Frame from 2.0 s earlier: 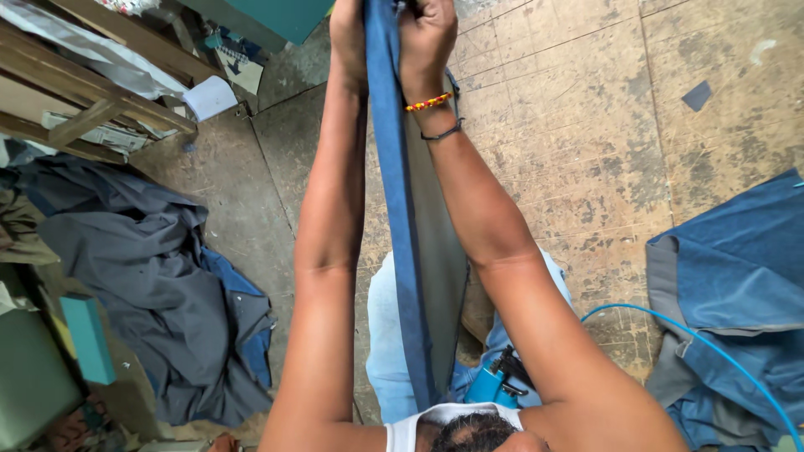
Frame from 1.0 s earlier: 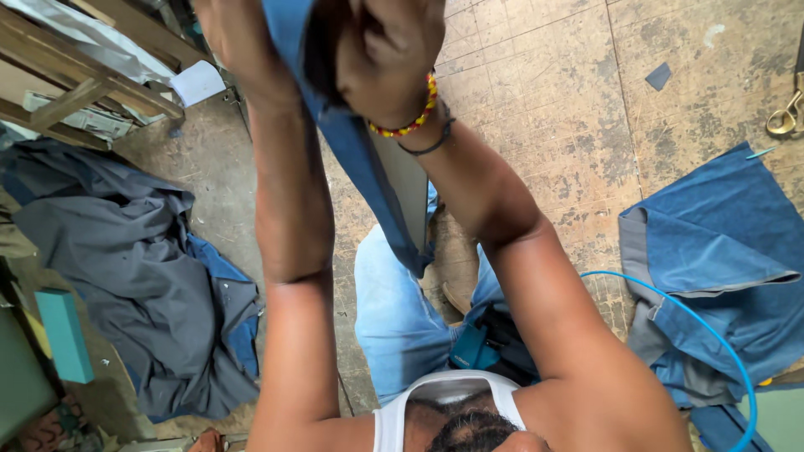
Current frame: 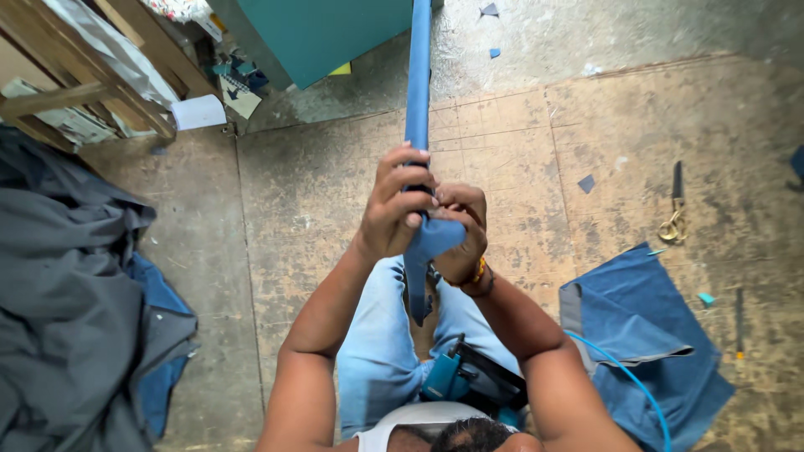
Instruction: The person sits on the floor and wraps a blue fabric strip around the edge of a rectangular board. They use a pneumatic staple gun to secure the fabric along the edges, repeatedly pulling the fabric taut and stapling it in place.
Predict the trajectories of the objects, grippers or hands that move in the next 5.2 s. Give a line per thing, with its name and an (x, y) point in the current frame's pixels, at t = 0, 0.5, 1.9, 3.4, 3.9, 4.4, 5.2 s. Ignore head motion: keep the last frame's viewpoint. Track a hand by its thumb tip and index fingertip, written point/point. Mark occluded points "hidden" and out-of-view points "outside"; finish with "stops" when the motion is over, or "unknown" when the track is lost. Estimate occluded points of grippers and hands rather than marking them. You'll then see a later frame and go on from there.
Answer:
board wrapped in blue fabric: (418, 132) (416, 177) (421, 206) (434, 259) (432, 269) (422, 282) (396, 256)
blue pneumatic staple gun: (465, 377) (465, 377) (465, 377) (463, 401) (452, 399) (454, 392) (388, 282)
left hand: (421, 220)/(433, 203) (439, 317)/(434, 306) (402, 229)/(405, 191) (401, 295)/(407, 236) (397, 291)/(401, 239) (388, 323)/(389, 266) (349, 324)/(346, 263)
right hand: (419, 218)/(435, 211) (445, 304)/(448, 278) (445, 252)/(434, 238) (466, 438)/(480, 429) (475, 436)/(473, 429) outside/(483, 435) (440, 319)/(436, 303)

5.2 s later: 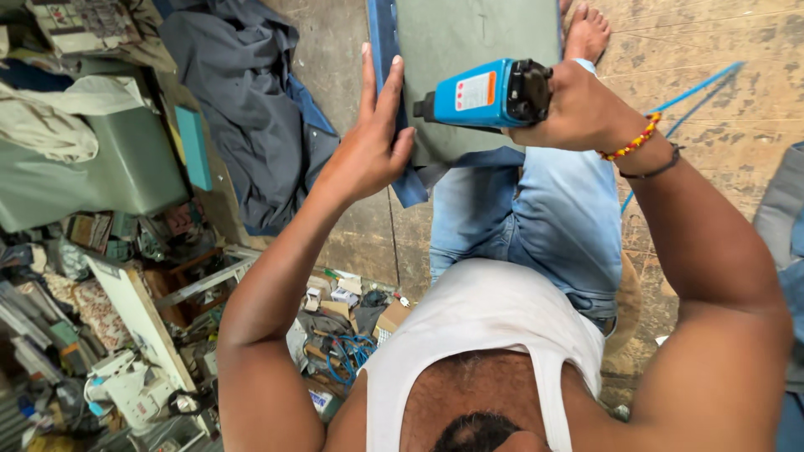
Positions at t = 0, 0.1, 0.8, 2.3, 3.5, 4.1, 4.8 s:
board wrapped in blue fabric: (465, 44) (461, 34) (467, 43) (460, 46) outside outside outside
blue pneumatic staple gun: (490, 97) (481, 79) (478, 117) (482, 122) (685, 144) (672, 171) (684, 175)
left hand: (408, 130)/(396, 51) (403, 133)/(391, 55) (412, 150)/(390, 51) (428, 175)/(381, 45) (510, 115)/(450, 71) (474, 73)/(450, 52) outside
right hand: (514, 134)/(514, 114) (503, 121)/(505, 102) (501, 154)/(494, 135) (506, 155)/(502, 133) (663, 153)/(713, 123) (655, 176)/(697, 148) (667, 176)/(718, 148)

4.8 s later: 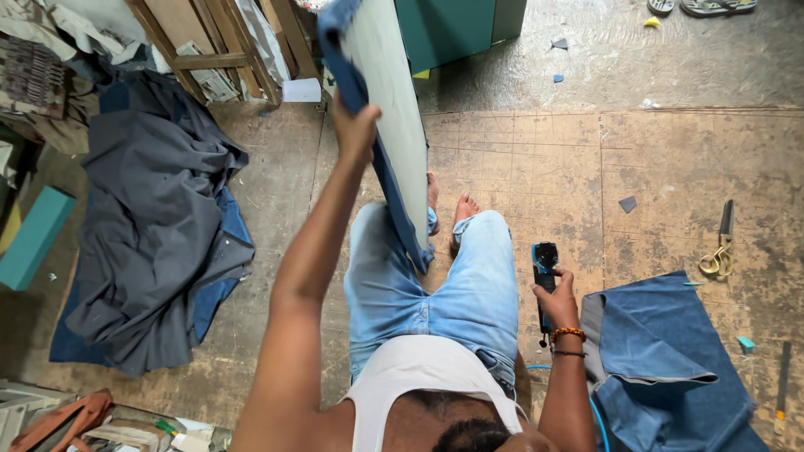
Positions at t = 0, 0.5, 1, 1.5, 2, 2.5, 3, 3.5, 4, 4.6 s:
board wrapped in blue fabric: (383, 113) (386, 81) (391, 79) (412, 162) (427, 164) (456, 160) (470, 154) (469, 133) (472, 132) (477, 139)
blue pneumatic staple gun: (545, 280) (565, 290) (572, 275) (578, 281) (578, 284) (580, 183) outside (541, 2) outside outside
left hand: (375, 109)/(341, 81) (370, 8)/outside outside (398, 51)/(380, 19) (423, 73)/(409, 42) (474, 71)/(460, 46) (523, 67)/(485, 34) outside outside outside
right hand: (534, 287)/(557, 272) (551, 294)/(578, 281) (558, 278)/(587, 270) (563, 283)/(589, 274) (562, 280)/(585, 275) (566, 188)/(592, 172) outside outside outside outside/(548, 1)

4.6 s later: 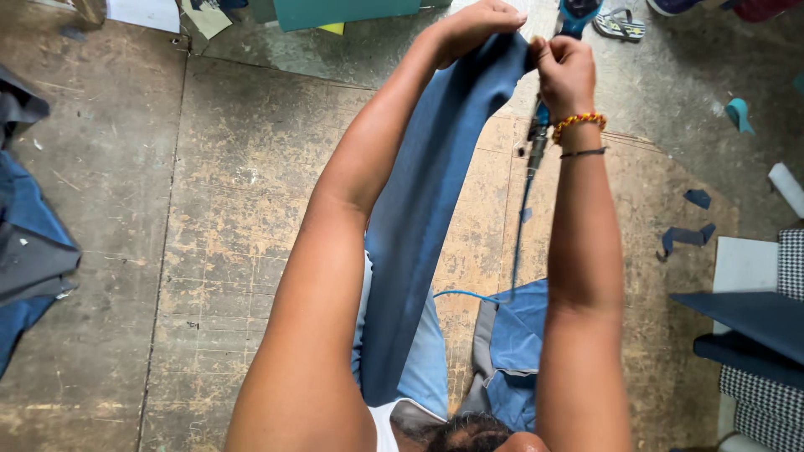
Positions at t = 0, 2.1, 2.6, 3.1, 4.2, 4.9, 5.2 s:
board wrapped in blue fabric: (425, 207) (410, 208) (411, 191) (391, 219) (370, 209) (368, 205) (363, 207)
blue pneumatic staple gun: (563, 56) (466, 78) (480, 40) (451, 80) (479, 61) (443, 40) (442, 40)
left hand: (530, 17)/(520, 33) outside/(477, 19) outside/(487, 19) (460, 14)/(442, 25) (384, 18)/(365, 5) (372, 24)/(356, 5) (364, 25)/outside
right hand: (530, 29)/(533, 56) (462, 17)/(459, 29) (469, 7)/(448, 20) (441, 27)/(433, 19) (463, 85)/(478, 63) (441, 73)/(440, 53) (438, 69)/(441, 53)

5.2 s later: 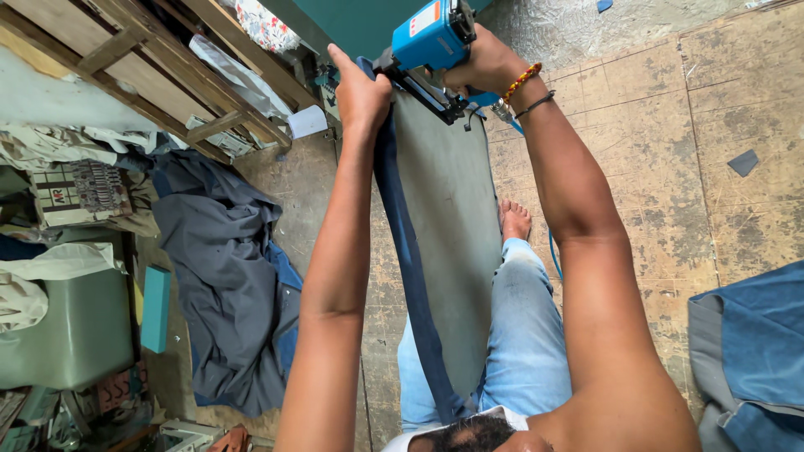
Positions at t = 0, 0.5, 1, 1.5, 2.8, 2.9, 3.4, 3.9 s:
board wrapped in blue fabric: (440, 232) (443, 230) (456, 250) (475, 266) (484, 273) (484, 272) (483, 253) (483, 256)
blue pneumatic staple gun: (433, 53) (552, 135) (637, 338) (625, 375) (631, 327) (630, 327) (633, 294) (588, 218)
left hand: (379, 77)/(324, 45) (395, 52)/(378, 39) (417, 19)/(405, 12) (436, 12)/(422, 10) (461, 16)/outside (464, 16)/outside (447, 16)/outside (458, 16)/outside
right hand: (443, 80)/(438, 65) (525, 143)/(576, 73) (609, 331)/(616, 311) (603, 376)/(591, 370) (609, 318)/(601, 311) (610, 317)/(602, 309) (615, 291)/(607, 289) (572, 211)/(566, 206)

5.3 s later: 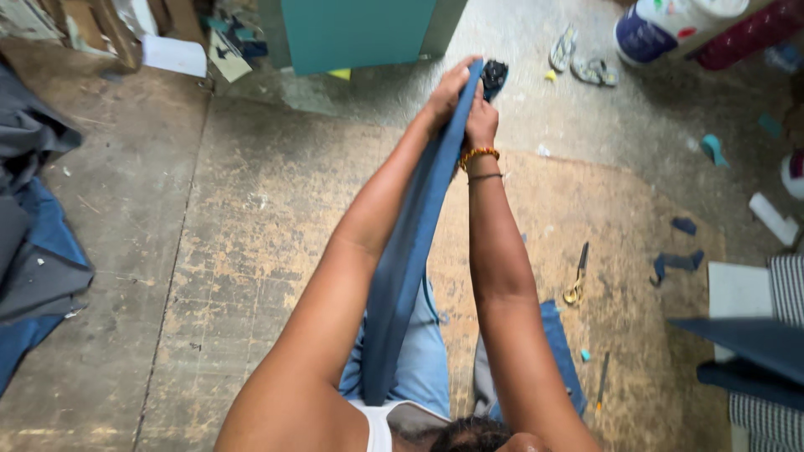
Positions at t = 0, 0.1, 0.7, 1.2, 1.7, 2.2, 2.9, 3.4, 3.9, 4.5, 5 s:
board wrapped in blue fabric: (417, 232) (419, 223) (412, 203) (411, 202) (413, 200) (405, 208) (376, 219) (378, 213) (377, 215) (379, 222) (396, 216)
blue pneumatic staple gun: (487, 94) (487, 88) (473, 77) (472, 80) (474, 80) (462, 80) (447, 118) (436, 83) (441, 82) (429, 99) (459, 131)
left hand: (476, 54)/(495, 41) (459, 55)/(478, 45) (447, 57)/(454, 35) (436, 62)/(442, 44) (452, 68)/(458, 44) (455, 82)/(459, 43) (386, 96)/(398, 60) (382, 98)/(386, 75) (379, 99)/(388, 66) (369, 100)/(383, 42) (425, 104)/(427, 43)
right hand: (481, 61)/(457, 93) (480, 63)/(455, 94) (464, 64)/(441, 90) (463, 70)/(440, 93) (463, 70)/(442, 90) (451, 73)/(431, 93) (446, 139)/(463, 116) (435, 108)/(438, 95) (439, 99)/(446, 86) (428, 119)/(432, 99) (440, 132)/(470, 110)

